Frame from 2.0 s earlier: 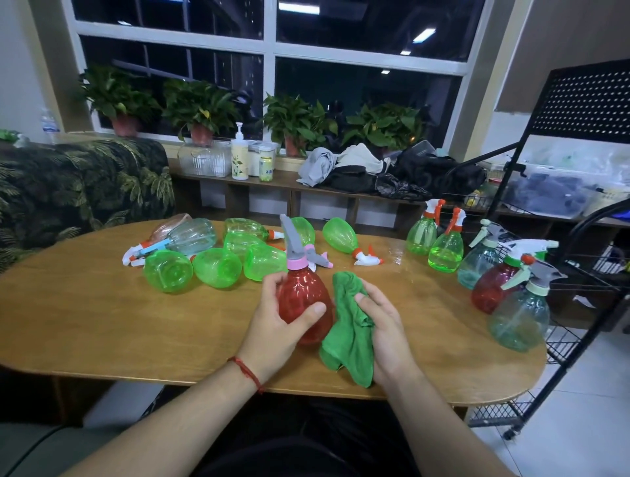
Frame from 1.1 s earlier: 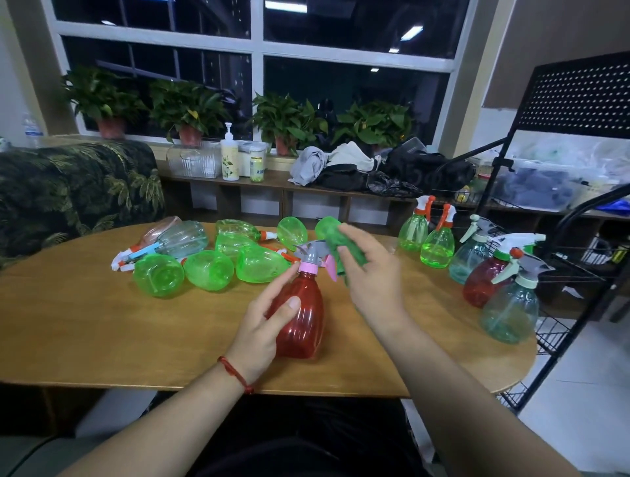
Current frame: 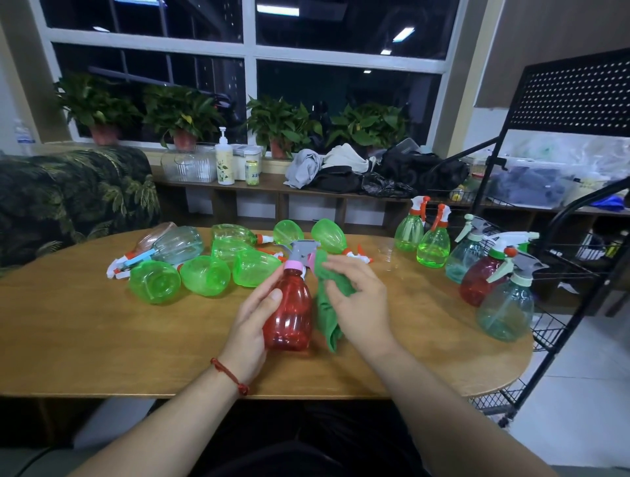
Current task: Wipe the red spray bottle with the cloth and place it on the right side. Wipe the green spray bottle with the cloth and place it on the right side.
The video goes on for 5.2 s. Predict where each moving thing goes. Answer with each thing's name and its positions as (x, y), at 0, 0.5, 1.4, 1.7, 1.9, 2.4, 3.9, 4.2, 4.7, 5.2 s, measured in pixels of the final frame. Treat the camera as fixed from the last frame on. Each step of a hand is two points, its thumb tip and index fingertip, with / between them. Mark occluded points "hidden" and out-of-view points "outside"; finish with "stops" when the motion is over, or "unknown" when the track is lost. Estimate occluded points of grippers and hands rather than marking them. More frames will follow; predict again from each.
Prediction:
red spray bottle with pink collar and grey nozzle: (290, 308) (292, 314) (384, 248) (393, 230) (393, 236) stops
green cloth: (329, 303) (331, 329) (405, 280) (410, 257) (409, 260) (397, 269) (318, 314) (317, 324) (311, 319) (287, 317)
green spray bottle with white and orange nozzle: (330, 237) (330, 237) (330, 237) (330, 237) (330, 237) (330, 237) (282, 289) (278, 305) (279, 311) (263, 297)
left hand: (280, 293)/(283, 269) (283, 301)/(287, 271) (392, 244)/(382, 230) (402, 234)/(389, 218) (404, 234)/(389, 221) (349, 220)/(358, 211) (285, 327)/(267, 276) (288, 344)/(269, 278) (282, 342)/(285, 282) (276, 331)/(263, 270)
right hand: (331, 283)/(324, 265) (323, 299)/(325, 278) (407, 256)/(409, 239) (420, 238)/(425, 223) (421, 244)/(427, 231) (405, 253)/(410, 241) (316, 289)/(312, 270) (311, 300)/(306, 280) (312, 297)/(301, 278) (293, 314)/(270, 309)

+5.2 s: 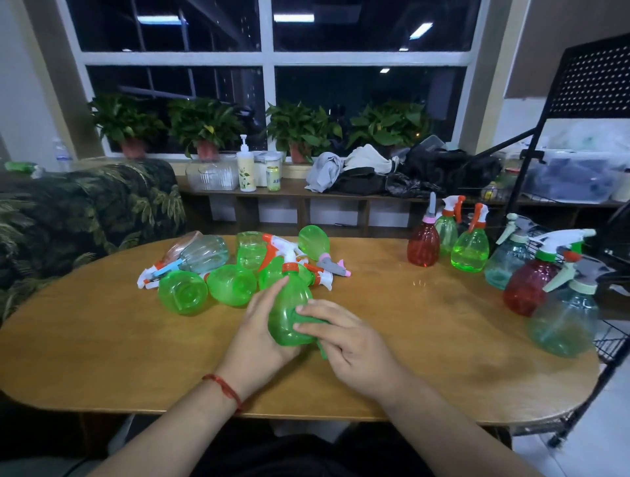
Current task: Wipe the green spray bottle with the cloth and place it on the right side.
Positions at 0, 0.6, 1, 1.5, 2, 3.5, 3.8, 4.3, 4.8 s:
green cloth: (317, 329) (320, 324) (348, 332) (346, 325) (331, 324) (362, 332) (363, 335) (330, 322) (353, 334)
green spray bottle with white and orange nozzle: (291, 308) (292, 307) (312, 322) (314, 318) (299, 301) (327, 320) (330, 324) (296, 305) (324, 323)
left hand: (305, 344)/(290, 280) (311, 342)/(290, 279) (327, 358)/(312, 287) (334, 363)/(312, 286) (320, 341)/(294, 275) (342, 366)/(321, 288) (348, 369)/(321, 290) (328, 339)/(285, 280) (346, 363)/(319, 291)
right hand: (323, 327)/(300, 322) (328, 325)/(303, 316) (344, 304)/(330, 284) (353, 310)/(331, 297) (344, 318)/(318, 306) (358, 302)/(342, 281) (359, 306)/(341, 286) (340, 324)/(315, 316) (355, 309)/(331, 292)

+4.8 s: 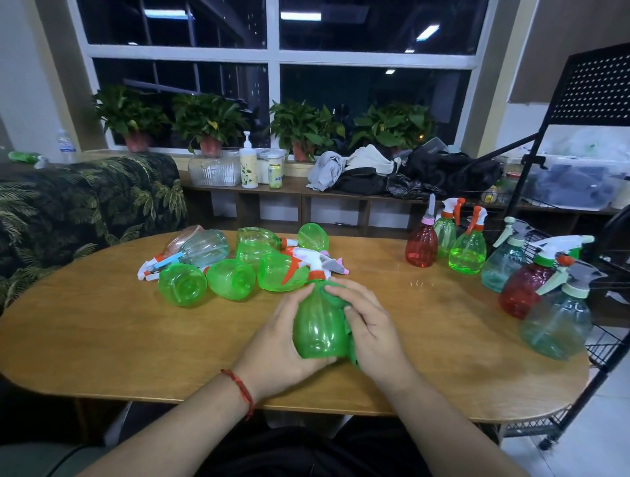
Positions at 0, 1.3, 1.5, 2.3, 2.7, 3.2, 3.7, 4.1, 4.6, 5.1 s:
green cloth: (348, 329) (341, 318) (359, 329) (334, 315) (360, 329) (343, 326) (336, 317) (361, 331) (334, 320) (338, 310)
green spray bottle with white and orange nozzle: (321, 319) (313, 312) (325, 322) (302, 305) (328, 327) (314, 315) (308, 309) (329, 325) (305, 305) (309, 307)
left hand: (341, 357)/(317, 287) (334, 352)/(309, 281) (340, 367)/(321, 288) (331, 341)/(294, 274) (342, 370)/(326, 287) (338, 354)/(312, 279) (335, 345)/(303, 273) (345, 369)/(325, 285) (332, 341)/(297, 274) (333, 344)/(302, 276)
right hand: (352, 305)/(328, 288) (351, 310)/(326, 296) (358, 304)/(341, 286) (345, 318)/(321, 305) (360, 301)/(345, 281) (353, 313)/(330, 300) (347, 313)/(323, 298) (359, 305)/(344, 284) (345, 317)/(321, 305) (345, 313)/(320, 299)

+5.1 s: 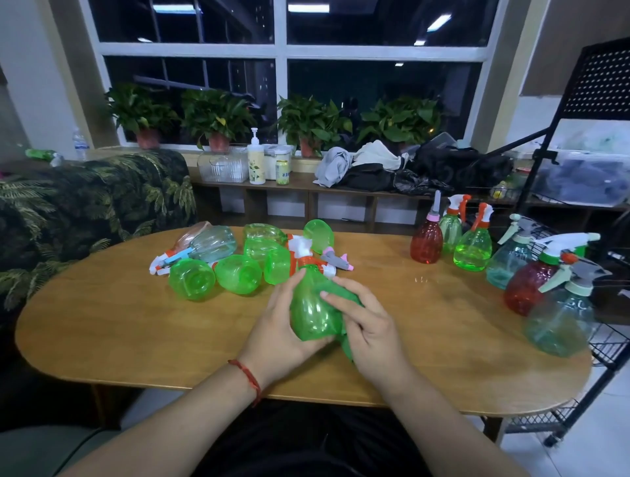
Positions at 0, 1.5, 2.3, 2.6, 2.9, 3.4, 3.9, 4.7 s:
green cloth: (342, 305) (365, 328) (336, 312) (350, 313) (367, 326) (359, 321) (343, 311) (364, 324)
green spray bottle with white and orange nozzle: (313, 302) (333, 323) (311, 301) (323, 312) (335, 325) (332, 321) (321, 312) (335, 324)
left hand: (336, 338)/(306, 272) (347, 368)/(333, 284) (337, 340)/(304, 270) (343, 351)/(318, 275) (347, 371)/(333, 286) (352, 365)/(328, 281) (343, 350)/(315, 275) (351, 370)/(333, 285)
right hand: (349, 309)/(324, 294) (363, 302)/(349, 282) (346, 319)/(323, 311) (357, 313)/(333, 297) (366, 302)/(350, 281) (363, 308)/(343, 292) (354, 317)/(330, 307) (366, 306)/(348, 287)

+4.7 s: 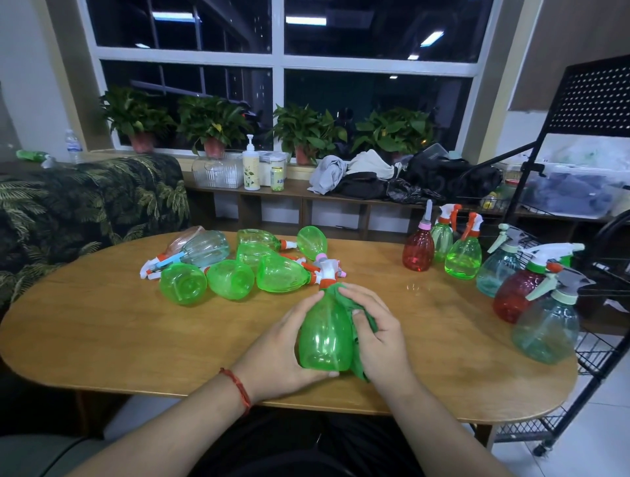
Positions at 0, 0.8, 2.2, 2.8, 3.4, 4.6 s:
green cloth: (355, 329) (355, 329) (357, 332) (334, 325) (355, 334) (349, 328)
green spray bottle with white and orange nozzle: (326, 329) (324, 327) (326, 326) (306, 311) (324, 328) (322, 325)
left hand: (341, 376)/(325, 291) (337, 371)/(321, 289) (338, 369)/(324, 290) (329, 349)/(301, 277) (340, 370)/(321, 286) (340, 369)/(318, 284)
right hand: (358, 312)/(340, 292) (357, 308)/(343, 284) (356, 308)/(343, 284) (343, 325)/(320, 312) (355, 312)/(338, 292) (353, 316)/(333, 300)

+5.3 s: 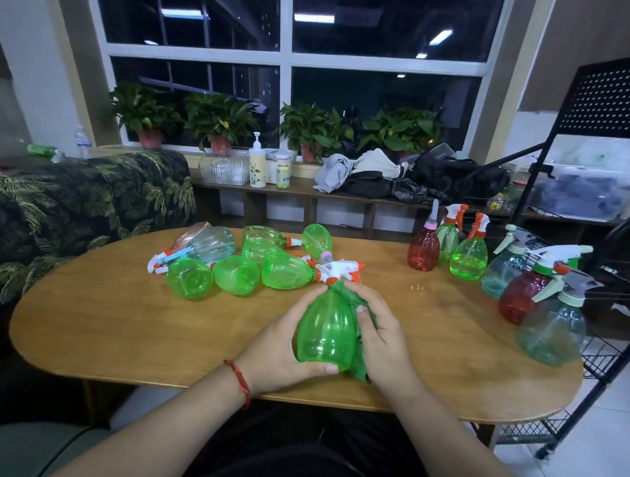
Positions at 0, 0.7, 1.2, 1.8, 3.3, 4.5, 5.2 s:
green cloth: (358, 329) (341, 332) (352, 342) (353, 329) (365, 320) (373, 290) (366, 323)
green spray bottle with white and orange nozzle: (327, 327) (306, 306) (322, 319) (324, 286) (327, 275) (327, 324) (322, 319)
left hand: (338, 368)/(326, 286) (330, 332)/(303, 276) (336, 334)/(319, 284) (330, 281)/(314, 258) (333, 283)/(339, 248) (334, 353)/(336, 291) (332, 347)/(331, 286)
right hand: (360, 308)/(345, 286) (347, 322)/(329, 304) (354, 306)/(342, 282) (361, 305)/(356, 278) (377, 297)/(374, 275) (362, 299)/(348, 279) (371, 301)/(370, 280)

